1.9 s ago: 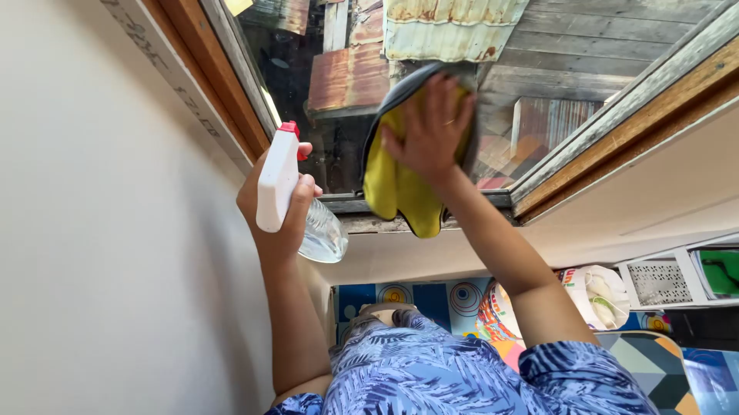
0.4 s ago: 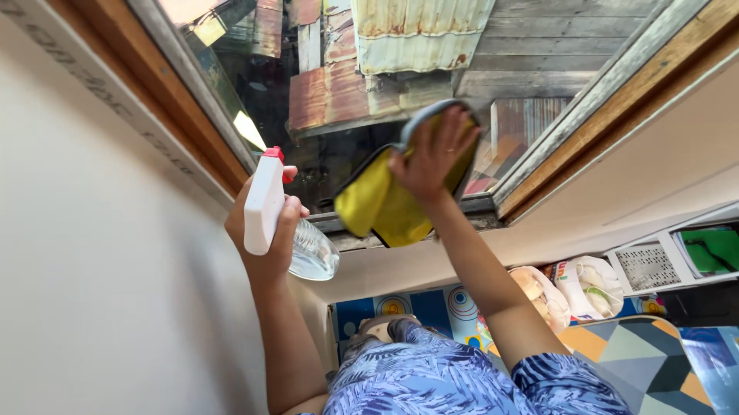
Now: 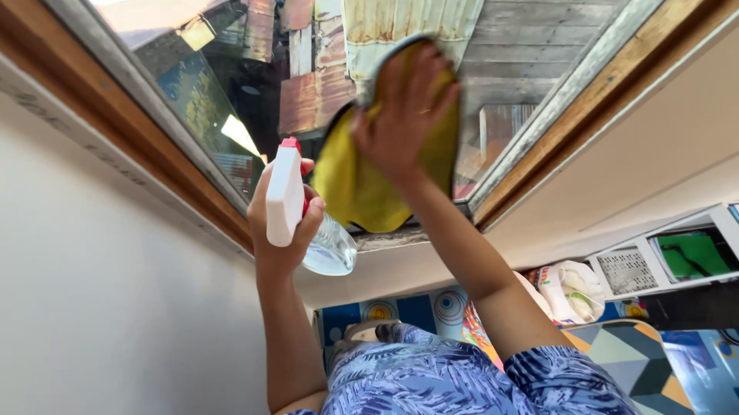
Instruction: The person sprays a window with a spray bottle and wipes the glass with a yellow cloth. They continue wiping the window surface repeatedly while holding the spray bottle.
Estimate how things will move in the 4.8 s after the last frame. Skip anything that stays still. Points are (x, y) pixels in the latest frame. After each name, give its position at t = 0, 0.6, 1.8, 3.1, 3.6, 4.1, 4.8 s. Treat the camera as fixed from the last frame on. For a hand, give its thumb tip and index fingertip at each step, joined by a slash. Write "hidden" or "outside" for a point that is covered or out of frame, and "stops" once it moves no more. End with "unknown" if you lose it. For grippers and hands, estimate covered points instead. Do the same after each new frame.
clear spray bottle with white and red trigger head: (299, 212) (333, 202) (363, 197) (384, 189) (362, 197) (296, 215) (229, 231)
yellow cloth with grey edging: (387, 141) (448, 123) (443, 155) (466, 188) (447, 120) (430, 143) (388, 196)
left hand: (319, 200)/(301, 162) (352, 189)/(334, 157) (382, 182)/(373, 151) (401, 175)/(384, 141) (381, 180)/(360, 150) (309, 198)/(291, 164) (242, 215)/(226, 183)
right hand: (363, 107)/(397, 60) (428, 90)/(492, 40) (420, 129)/(467, 85) (454, 166)/(496, 134) (421, 89)/(460, 27) (403, 120)/(442, 70) (365, 185)/(391, 139)

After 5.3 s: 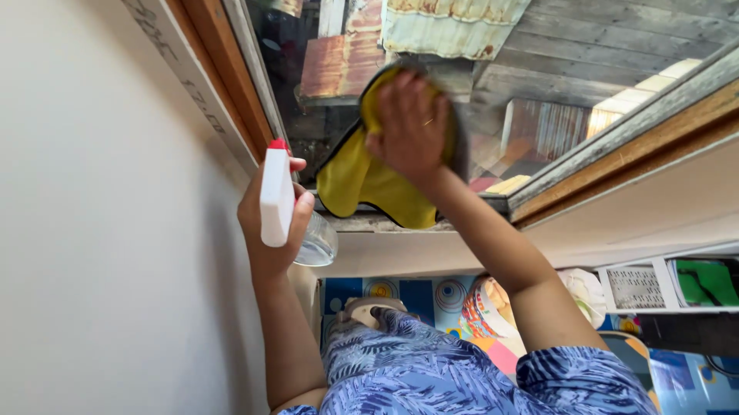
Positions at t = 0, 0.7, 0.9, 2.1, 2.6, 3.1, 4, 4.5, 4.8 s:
clear spray bottle with white and red trigger head: (289, 209) (291, 225) (291, 232) (274, 229) (276, 223) (288, 230) (303, 256) (300, 254) (297, 258)
yellow cloth with grey edging: (393, 150) (385, 117) (371, 174) (407, 188) (386, 168) (429, 171) (441, 162) (373, 172) (393, 196)
left hand: (306, 193)/(297, 164) (311, 206)/(286, 167) (309, 211)/(288, 179) (289, 204)/(273, 161) (293, 201)/(269, 160) (307, 205)/(280, 167) (317, 231)/(294, 190) (313, 231)/(297, 194) (316, 233)/(295, 197)
right hand: (369, 126)/(391, 81) (355, 82)/(384, 20) (338, 157)/(320, 124) (369, 169)/(388, 127) (340, 142)/(344, 103) (386, 140)/(403, 101) (404, 122)/(409, 87) (328, 139)/(305, 118) (359, 170)/(332, 156)

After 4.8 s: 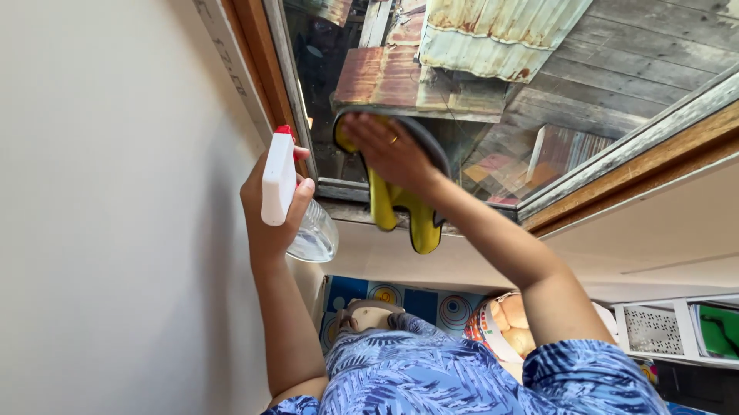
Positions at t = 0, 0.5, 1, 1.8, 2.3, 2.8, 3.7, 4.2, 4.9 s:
clear spray bottle with white and red trigger head: (290, 198) (281, 199) (277, 199) (263, 200) (262, 205) (265, 206) (273, 193) (280, 184) (285, 180)
yellow cloth with grey edging: (395, 173) (384, 165) (388, 116) (368, 134) (366, 178) (352, 181) (382, 178) (386, 180) (401, 141)
left hand: (310, 178)/(295, 143) (299, 178)/(279, 143) (293, 181)/(279, 144) (285, 181)/(267, 148) (286, 187)/(271, 158) (284, 187)/(271, 158) (294, 178)/(285, 151) (298, 168)/(291, 134) (301, 164)/(293, 124)
right hand: (365, 145)/(341, 126) (354, 133)/(330, 109) (360, 75)/(339, 32) (339, 96)/(316, 62) (348, 154)/(320, 133) (331, 162)/(304, 141) (357, 158)/(354, 132) (363, 159)/(371, 129) (400, 94)/(448, 61)

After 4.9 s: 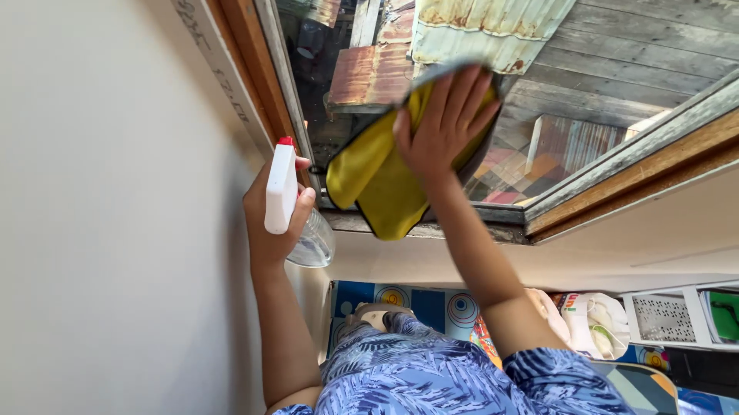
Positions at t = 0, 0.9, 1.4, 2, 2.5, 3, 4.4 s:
clear spray bottle with white and red trigger head: (291, 206) (304, 215) (341, 203) (382, 199) (436, 201) (458, 193) (468, 215)
yellow cloth with grey edging: (406, 156) (445, 175) (520, 125) (502, 114) (514, 184) (616, 112) (532, 195)
left hand: (307, 189)/(296, 149) (321, 201)/(315, 166) (359, 189)/(356, 163) (400, 182)/(390, 150) (453, 187)/(456, 158) (477, 180)/(476, 150) (496, 202)/(495, 175)
right hand: (402, 108)/(451, 73) (468, 135)/(519, 122) (539, 74)/(629, 42) (497, 51)/(569, 0) (506, 144)/(564, 126) (635, 41)/outside (558, 155)/(619, 142)

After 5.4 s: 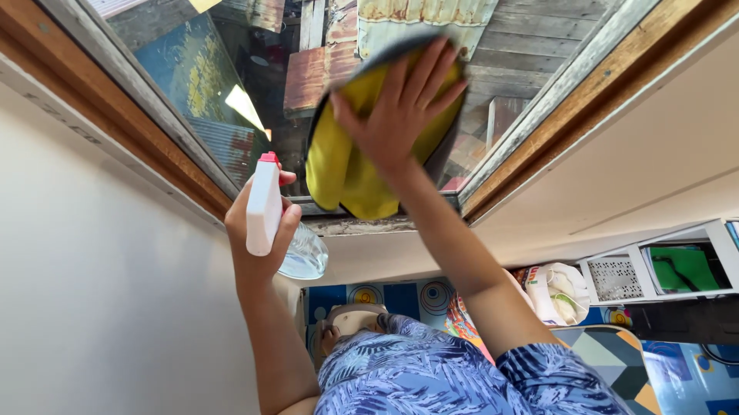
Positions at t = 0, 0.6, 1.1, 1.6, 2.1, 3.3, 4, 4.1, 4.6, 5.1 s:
clear spray bottle with white and red trigger head: (277, 221) (268, 215) (267, 210) (274, 211) (260, 213) (255, 181) (198, 220) (201, 227) (193, 230) (177, 232)
yellow cloth with grey edging: (381, 129) (394, 191) (373, 142) (420, 152) (374, 186) (424, 179) (334, 182) (346, 192) (308, 134) (381, 160)
left hand: (296, 204)/(284, 174) (287, 198)/(272, 161) (289, 193)/(273, 155) (297, 194)/(282, 154) (282, 195)/(264, 155) (283, 152)/(279, 131) (221, 197)/(204, 151) (225, 205)/(210, 159) (216, 213)/(201, 175) (200, 216)/(181, 175)
right hand: (325, 96)/(405, 53) (363, 174)/(364, 148) (347, 111)/(364, 58) (399, 119)/(443, 71) (346, 167)/(346, 137) (417, 139)/(471, 107) (295, 162)/(292, 130) (317, 174)/(323, 139) (272, 94)/(303, 41) (361, 121)/(396, 82)

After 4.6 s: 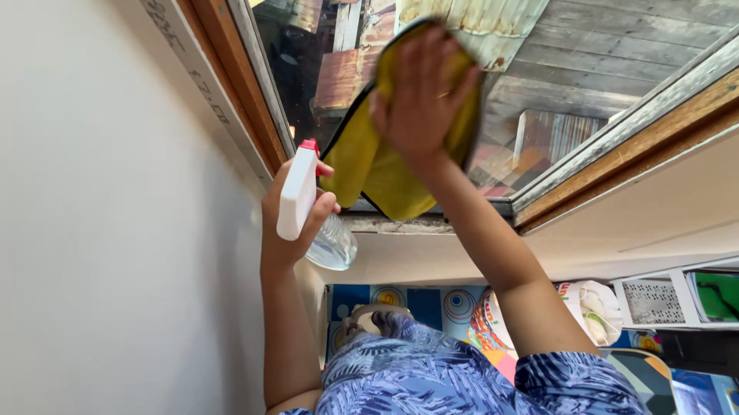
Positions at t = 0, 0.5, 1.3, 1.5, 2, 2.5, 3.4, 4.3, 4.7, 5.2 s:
clear spray bottle with white and red trigger head: (308, 209) (294, 210) (264, 223) (261, 226) (271, 225) (315, 218) (394, 212) (408, 214) (387, 220) (378, 221)
yellow cloth with grey edging: (404, 127) (464, 158) (387, 185) (364, 136) (395, 180) (428, 173) (487, 186) (480, 190) (502, 173) (442, 191)
left hand: (331, 194)/(319, 157) (316, 196)/(302, 156) (280, 205)/(261, 174) (275, 212)/(258, 180) (289, 209)/(274, 176) (333, 203)/(320, 166) (412, 198)/(409, 173) (425, 200)/(410, 167) (401, 203)/(380, 173) (390, 203)/(365, 175)
right hand: (377, 86)/(413, 36) (448, 119)/(491, 82) (359, 160)/(335, 139) (338, 95)/(302, 60) (380, 155)/(379, 124) (400, 141)/(436, 103) (476, 160)/(510, 128) (452, 173)/(453, 147) (478, 144)/(505, 105) (411, 170)/(391, 151)

